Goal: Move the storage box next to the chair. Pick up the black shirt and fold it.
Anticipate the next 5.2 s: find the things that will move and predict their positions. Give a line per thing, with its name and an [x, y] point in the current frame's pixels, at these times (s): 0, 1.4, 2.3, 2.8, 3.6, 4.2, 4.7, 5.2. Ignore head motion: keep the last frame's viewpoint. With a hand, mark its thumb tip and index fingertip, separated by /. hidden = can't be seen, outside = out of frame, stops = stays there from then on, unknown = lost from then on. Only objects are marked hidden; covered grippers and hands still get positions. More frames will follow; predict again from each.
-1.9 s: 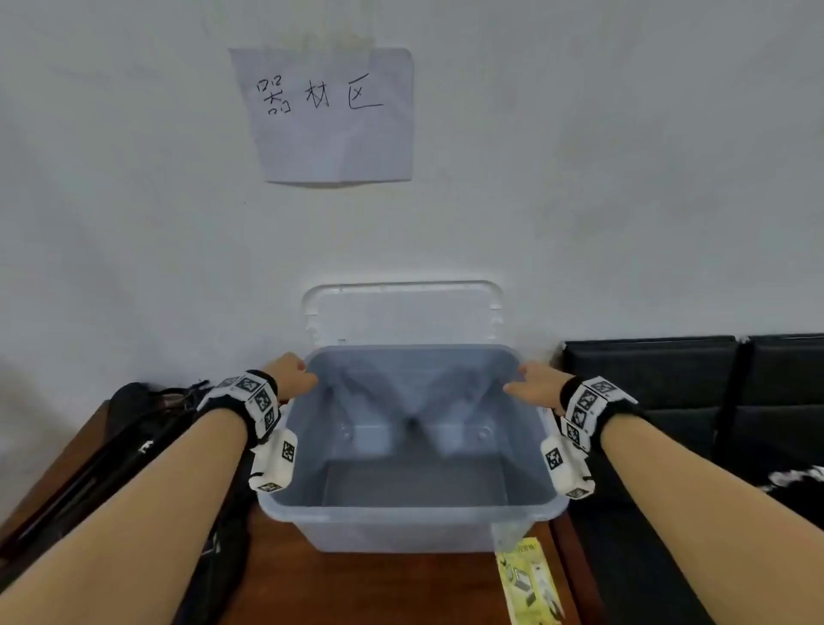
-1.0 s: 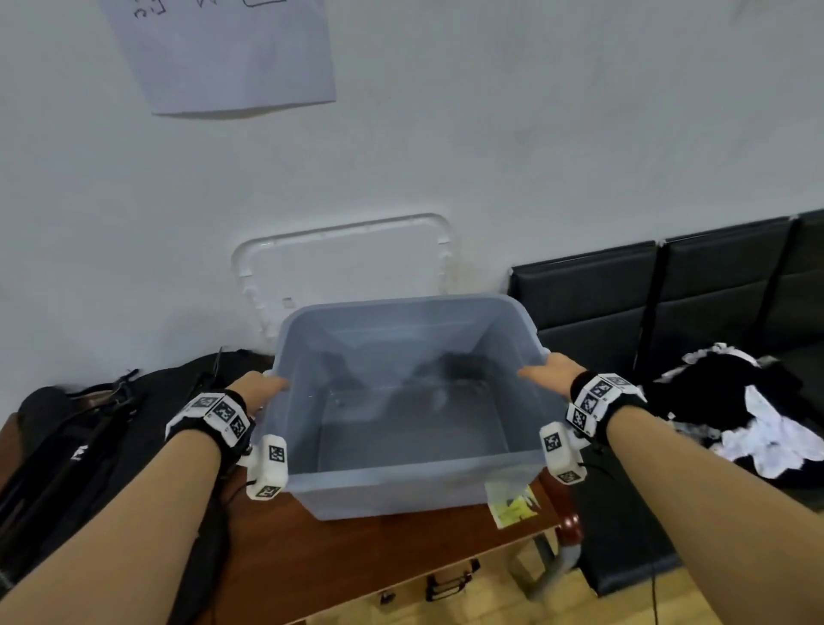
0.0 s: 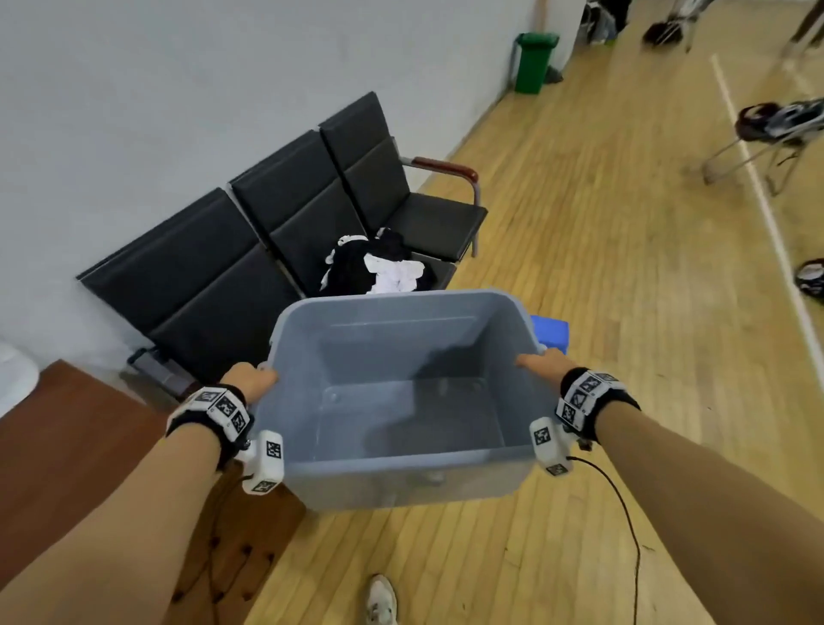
gray plastic storage box: [404, 396] [529, 416] [529, 412] [550, 393] stops
left hand: [273, 378]/[260, 390] [469, 390]/[467, 394] [483, 393]/[473, 391] [561, 317]/[571, 316] [688, 167]/[698, 161] [624, 125]/[630, 117] [593, 117]/[593, 110] [518, 137]/[515, 131]
right hand: [507, 363]/[524, 367] [596, 444]/[599, 457] [578, 434]/[592, 445] [623, 325]/[616, 326] [755, 134]/[750, 142] [655, 84]/[655, 91] [593, 75]/[597, 82] [506, 98]/[511, 104]

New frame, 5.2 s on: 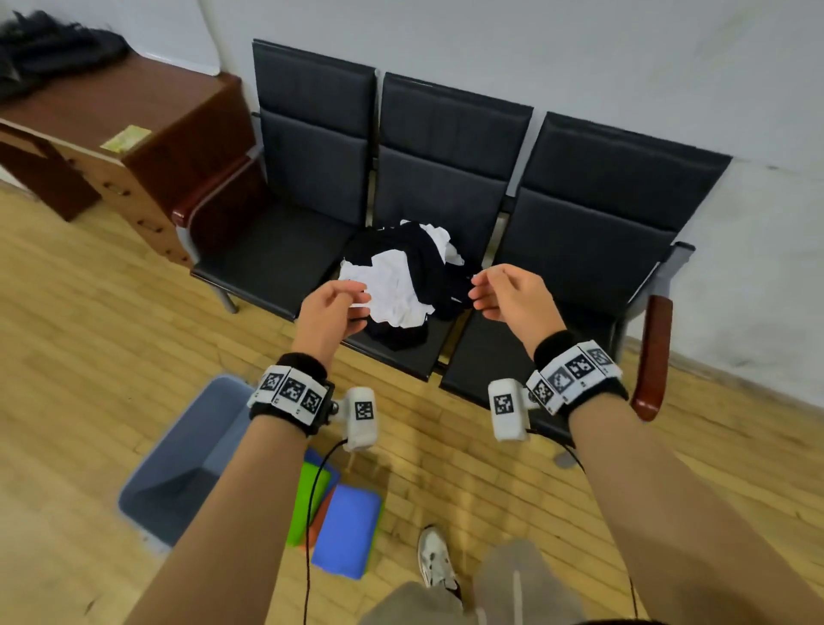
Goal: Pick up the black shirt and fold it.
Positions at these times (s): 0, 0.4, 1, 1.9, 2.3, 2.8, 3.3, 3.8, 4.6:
black sleeveless shirt: [415, 250] [415, 250] [415, 250] [428, 259] [442, 277] [423, 289] [434, 268] [457, 296] [433, 295]
left hand: [346, 301]/[364, 293] [360, 232]/[353, 222] [389, 235]/[391, 235] [432, 280]/[432, 287] [433, 276]/[438, 282] [411, 281]/[414, 273] [404, 268]/[408, 263] [424, 326]/[427, 319] [436, 283]/[431, 286]
right hand: [492, 274]/[473, 287] [445, 230]/[432, 240] [436, 243]/[428, 243] [434, 288]/[435, 288] [444, 282]/[442, 287] [427, 293]/[425, 291] [439, 298]/[435, 299] [469, 290]/[470, 276] [436, 278]/[434, 287]

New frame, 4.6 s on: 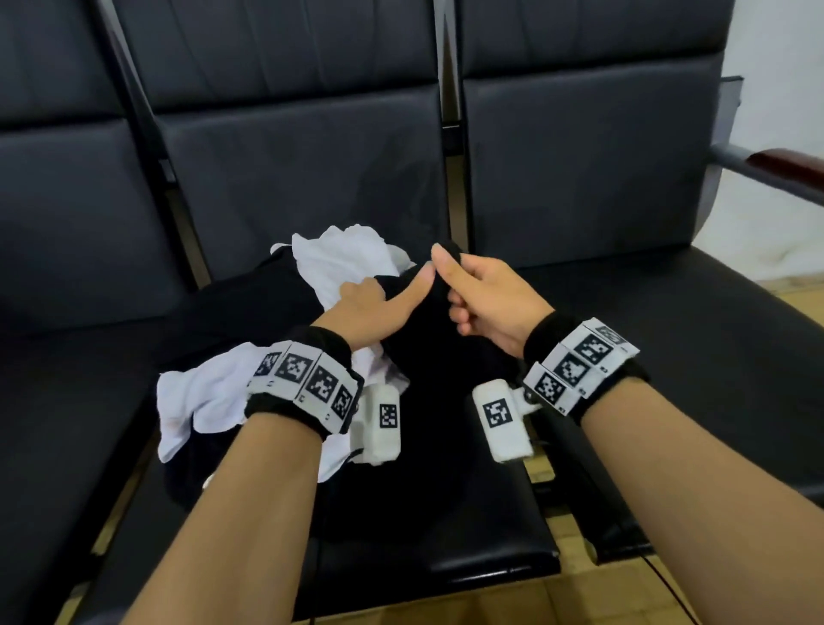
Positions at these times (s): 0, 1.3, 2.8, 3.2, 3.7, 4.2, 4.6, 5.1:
black sleeveless shirt: [425, 329] [403, 291] [397, 347] [417, 348] [427, 345] [425, 348] [430, 347] [417, 341]
left hand: [440, 258]/[413, 303] [281, 242]/[339, 245] [375, 373]/[348, 383] [360, 337]/[350, 349] [342, 295]/[345, 287] [331, 283]/[343, 259] [333, 287]/[343, 271] [306, 225]/[322, 234]
right hand: [431, 250]/[436, 282] [578, 241]/[574, 200] [439, 404]/[452, 385] [463, 334]/[463, 311] [495, 333]/[491, 311] [504, 350]/[490, 329] [508, 362]/[503, 362] [508, 305]/[524, 319]

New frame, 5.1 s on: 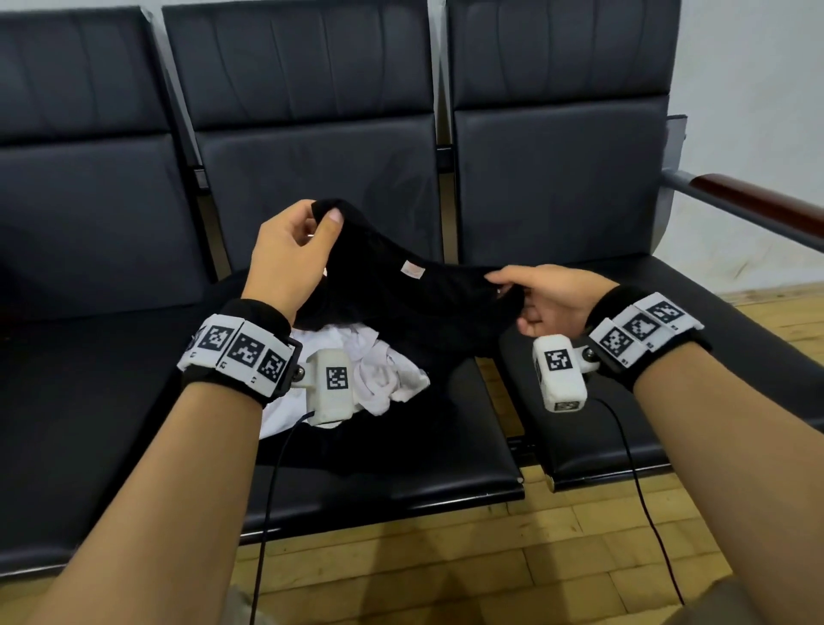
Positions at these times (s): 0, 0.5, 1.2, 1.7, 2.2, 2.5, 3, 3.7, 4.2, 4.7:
black sleeveless shirt: [415, 309] [419, 299] [426, 310] [449, 315] [461, 272] [441, 311] [431, 373] [410, 316] [434, 340] [449, 356]
left hand: [340, 209]/[349, 218] [300, 122]/[306, 189] outside/[283, 49] outside unknown
right hand: [485, 279]/[496, 289] [546, 161]/[525, 141] [576, 94]/[549, 69] [608, 103]/[616, 252] outside unknown

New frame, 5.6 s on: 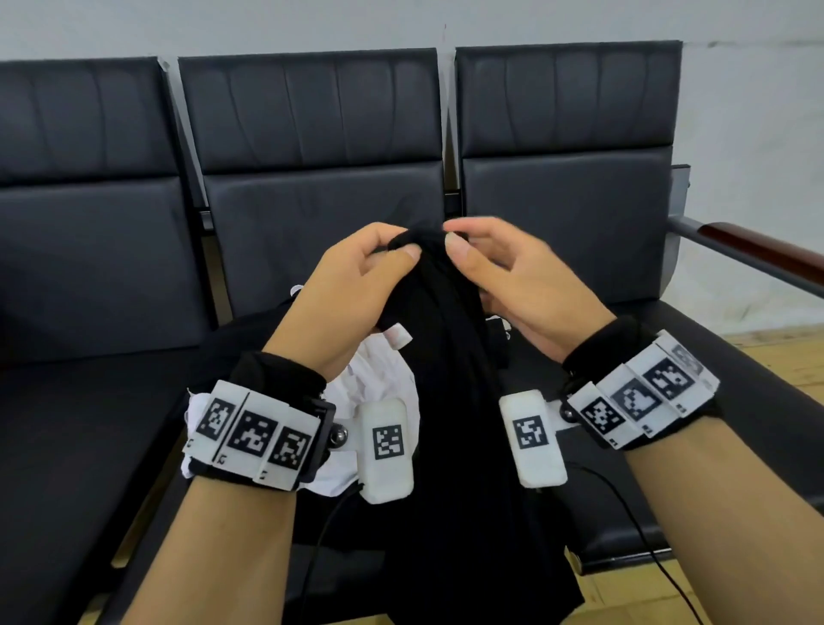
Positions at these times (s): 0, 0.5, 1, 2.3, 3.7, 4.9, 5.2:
black sleeveless shirt: [463, 432] [451, 435] [453, 442] [436, 394] [471, 386] [477, 355] [481, 330]
left hand: [412, 252]/[425, 256] [344, 226]/[363, 225] [339, 246]/[364, 245] [386, 279]/[424, 280] [397, 287]/[408, 294] [389, 271]/[395, 221] [395, 244]/[385, 179]
right hand: [443, 246]/[441, 237] [437, 375]/[418, 380] [427, 383]/[406, 384] [470, 335]/[450, 321] [539, 243]/[510, 228] [537, 212]/[511, 186] [574, 132]/[539, 114]

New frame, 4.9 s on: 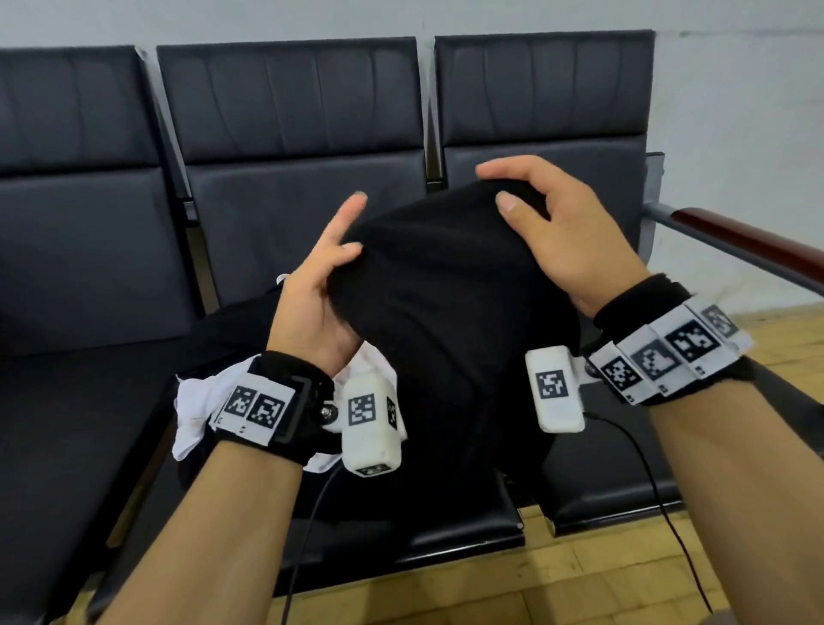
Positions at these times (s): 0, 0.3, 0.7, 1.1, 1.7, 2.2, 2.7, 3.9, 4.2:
black sleeveless shirt: [451, 329] [452, 303] [474, 300] [459, 305] [434, 328] [404, 287] [369, 180] [376, 425] [372, 429]
left hand: [366, 251]/[371, 203] [369, 224]/[359, 163] [362, 249]/[374, 206] [343, 263]/[339, 230] [344, 233]/[357, 220] [291, 149]/[296, 135] [263, 64]/[265, 74] [327, 360]/[320, 372] [334, 352]/[326, 363]
right hand: [502, 193]/[478, 169] [529, 116]/[498, 99] [461, 106]/[407, 97] [462, 99]/[406, 78] [501, 143]/[464, 146] [490, 120]/[496, 126] outside [433, 344]/[431, 353] [420, 357]/[412, 363]

